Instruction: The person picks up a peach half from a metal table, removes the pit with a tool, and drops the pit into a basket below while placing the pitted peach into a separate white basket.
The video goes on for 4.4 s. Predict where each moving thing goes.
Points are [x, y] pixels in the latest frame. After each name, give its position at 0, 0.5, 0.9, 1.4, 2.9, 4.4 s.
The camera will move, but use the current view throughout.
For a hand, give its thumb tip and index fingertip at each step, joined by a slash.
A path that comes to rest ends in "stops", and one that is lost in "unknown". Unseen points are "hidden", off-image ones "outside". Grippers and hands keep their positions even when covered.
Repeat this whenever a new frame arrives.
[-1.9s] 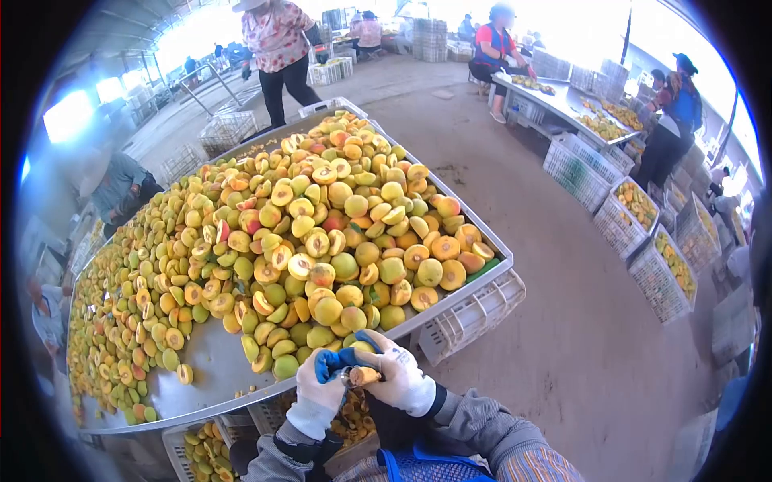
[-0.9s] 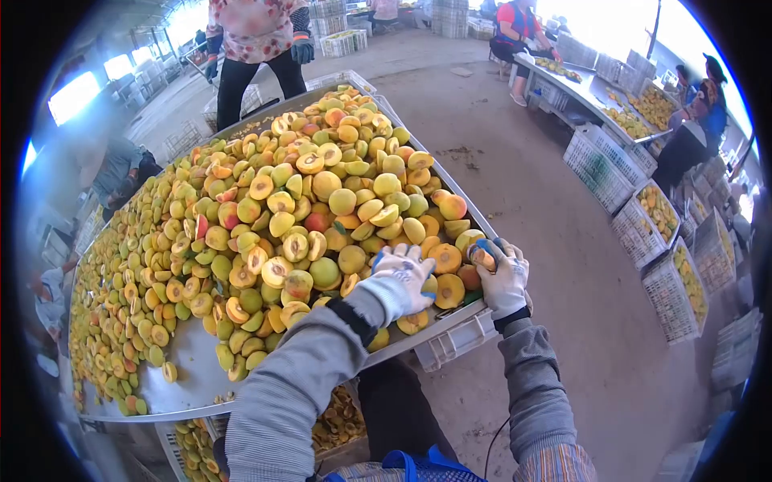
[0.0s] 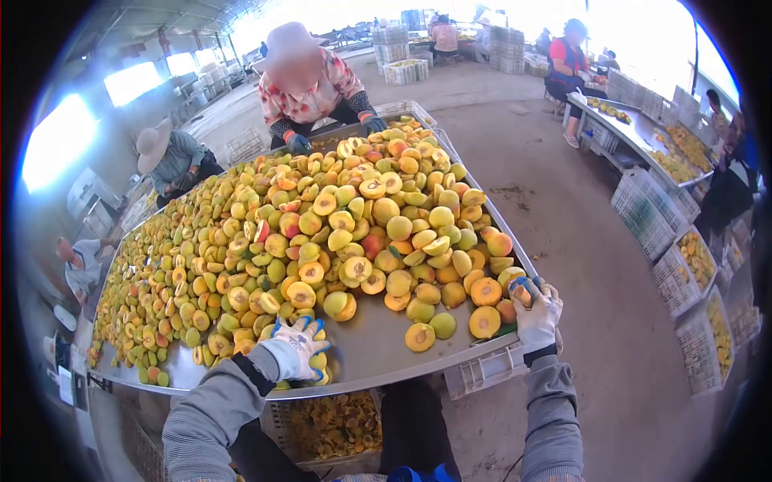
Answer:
left hand: [327, 372]/[328, 339] [473, 252]/[464, 221] [412, 315]/[409, 285] [497, 251]/[508, 231] [399, 276]/[389, 256] [341, 470]/[342, 476]

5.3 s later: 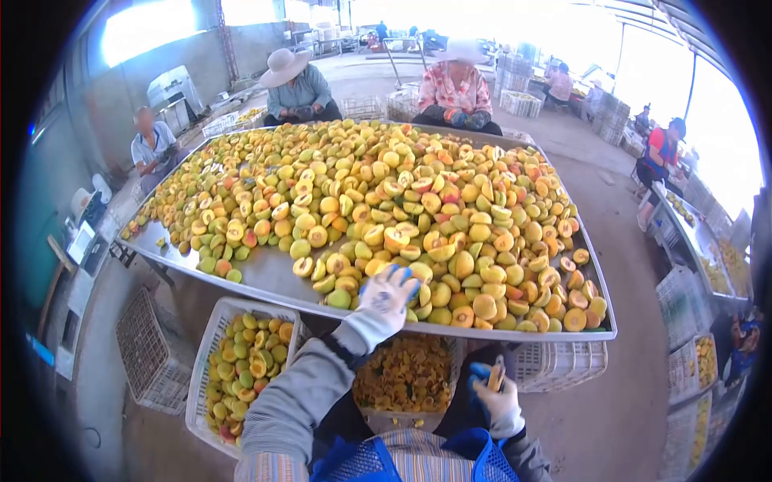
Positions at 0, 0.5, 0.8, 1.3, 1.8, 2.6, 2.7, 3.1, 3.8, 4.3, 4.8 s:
wooden-handled pitting tool: [496, 376] [469, 365] [429, 352] [399, 365] [399, 373] [404, 385] [399, 388] [400, 392] [400, 383] [406, 366] [413, 346]
yellow peach half: hidden [404, 247] [368, 301] [376, 351] [383, 360] [392, 365] [384, 371] [392, 372] hidden hidden hidden
orange-yellow peach half: hidden hidden [388, 277] [388, 277] [388, 277] [388, 277] [388, 277] [388, 277] [388, 277] [380, 256] [361, 300]
left hand: [403, 300]/[413, 284] [406, 243]/[409, 237] [344, 280]/[369, 283] [354, 336]/[379, 328] [358, 337]/[385, 341] [394, 344]/[401, 348] [386, 345]/[395, 352] [395, 356]/[397, 364] [283, 348]/[284, 350] [398, 274]/[378, 260] [329, 273]/[364, 278]
right hand: [472, 381]/[476, 367] [451, 375]/[457, 356] [412, 366]/[419, 346] [391, 380]/[400, 357] [395, 389]/[403, 370] [386, 397]/[389, 394] [382, 403]/[384, 398] [383, 407]/[386, 400] [392, 402]/[399, 397] [416, 409]/[422, 409] [405, 359]/[415, 337]

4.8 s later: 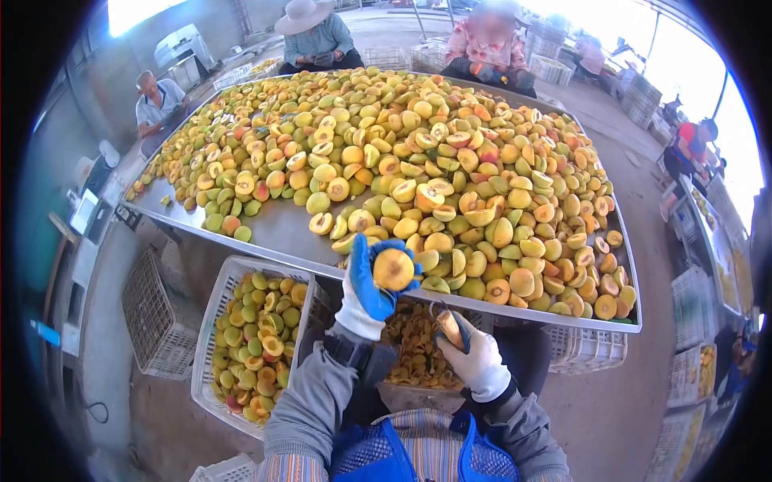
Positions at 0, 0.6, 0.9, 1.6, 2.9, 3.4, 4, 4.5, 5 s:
wooden-handled pitting tool: [448, 327] [427, 342] [428, 351] [437, 357] [421, 359] [418, 357] [414, 371] [407, 390] [432, 356]
orange-yellow peach half: [393, 270] [407, 329] [415, 339] [283, 297] hidden hidden hidden hidden hidden
yellow peach half: hidden hidden hidden hidden [368, 316] [399, 347] [403, 356] [400, 372] hidden
left hand: [356, 237]/[397, 244] [369, 306]/[413, 306] [409, 327]/[422, 321] [306, 294]/[281, 282] [339, 301]/[370, 295] [387, 328]/[407, 324] [371, 323]/[415, 340] [380, 325]/[409, 363] [371, 270]/[356, 248]
right hand: [439, 341]/[451, 315] [419, 357]/[429, 337] [424, 366]/[429, 351] [425, 374]/[425, 375] [411, 375]/[418, 348] [413, 374]/[425, 352] [405, 386]/[407, 375] [396, 409]/[386, 391] [427, 365]/[440, 350]

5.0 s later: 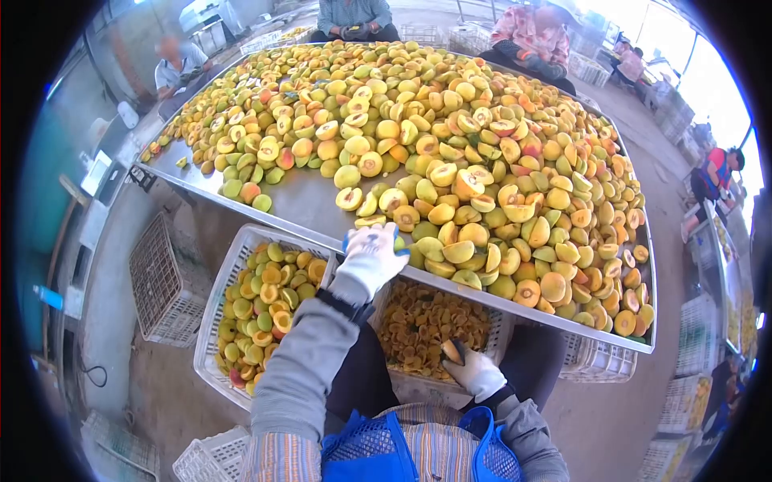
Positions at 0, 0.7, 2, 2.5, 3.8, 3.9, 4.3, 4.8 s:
wooden-handled pitting tool: [452, 352] [444, 349] [440, 369] [434, 369] [446, 356] [444, 358] [460, 338] [457, 358]
green peach half: [396, 242] [374, 281] [437, 354] [427, 356] hidden hidden hidden hidden
yellow-green peach half: hidden [385, 248] [385, 248] [385, 248] [390, 228] [391, 226] [402, 294] [435, 328]
left hand: [402, 257]/[388, 230] [347, 257]/[386, 262] [438, 331]/[446, 349] [423, 318]/[441, 338] [397, 253]/[390, 231] [400, 250]/[392, 227] [377, 264]/[416, 262] [408, 305]/[430, 302]
right hand: [447, 362]/[461, 346] [432, 367]/[443, 340] [429, 386]/[426, 376] [415, 390]/[419, 382] [438, 366]/[451, 348] [438, 369]/[450, 350] [448, 357]/[460, 335] [443, 377]/[455, 348]

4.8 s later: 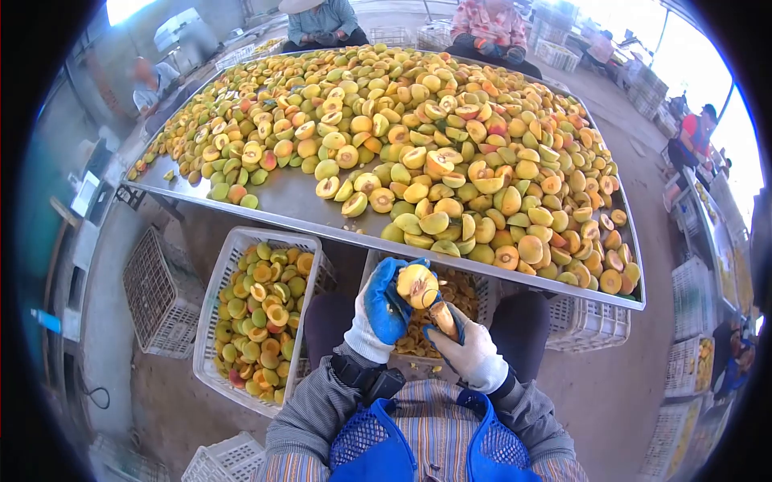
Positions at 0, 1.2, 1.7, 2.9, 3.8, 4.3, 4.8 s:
wooden-handled pitting tool: [442, 316] [438, 335] [427, 333] [441, 311] [437, 317] [441, 317] [433, 317]
yellow-green peach half: [416, 286] [431, 308] [377, 298] hidden hidden hidden hidden
orange-yellow peach half: [381, 200] [381, 200] [381, 200] [361, 220] [424, 302] [425, 312] [418, 298]
left hand: [388, 268]/[409, 264] [397, 263]/[433, 303] [341, 261]/[375, 280] [338, 196]/[355, 203] [403, 264]/[433, 273] [421, 267]/[441, 299] [385, 260]/[431, 272]
right hand: [430, 334]/[439, 308] [421, 353]/[423, 350] [420, 362]/[410, 355] [428, 325]/[433, 318] [439, 333]/[450, 301] [457, 327]/[451, 314] [421, 340]/[426, 338]

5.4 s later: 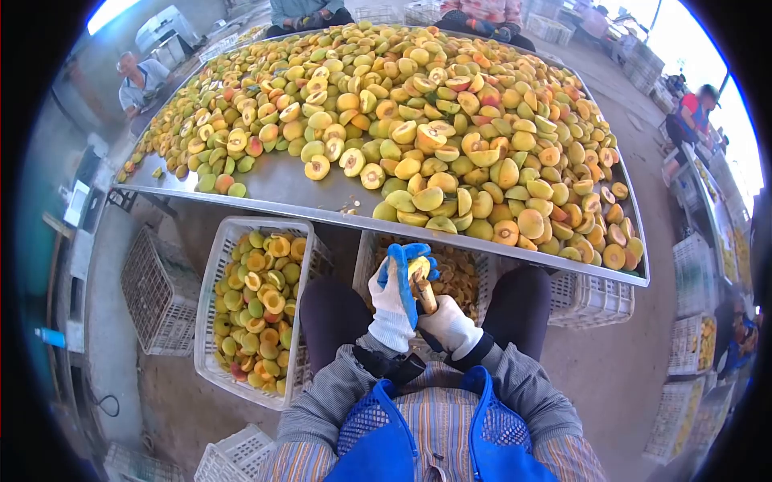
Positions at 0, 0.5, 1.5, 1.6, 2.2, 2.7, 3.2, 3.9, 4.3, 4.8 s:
wooden-handled pitting tool: [425, 293] [426, 309] [428, 298] [429, 305] [423, 306] [425, 280] [432, 303] [400, 283] [381, 271] [302, 265]
orange-yellow peach half: [417, 270] [431, 282] hidden hidden hidden hidden hidden hidden hidden hidden
left hand: [394, 249]/[422, 251] [429, 257]/[438, 269] [269, 237]/[258, 237] [272, 233]/[259, 234] [264, 234]/[261, 230] [295, 240]/[299, 232] [282, 276]/[283, 273] [320, 305]/[322, 311] [303, 370]/[318, 377] [272, 398]/[277, 394]
right hand: [407, 322]/[409, 320] [408, 335]/[409, 328] [428, 313]/[441, 303] [426, 316]/[438, 304] [421, 316]/[433, 306] [423, 290]/[432, 276] [428, 313]/[434, 300] [413, 327]/[424, 315] [371, 287]/[377, 280] [292, 278]/[301, 283]

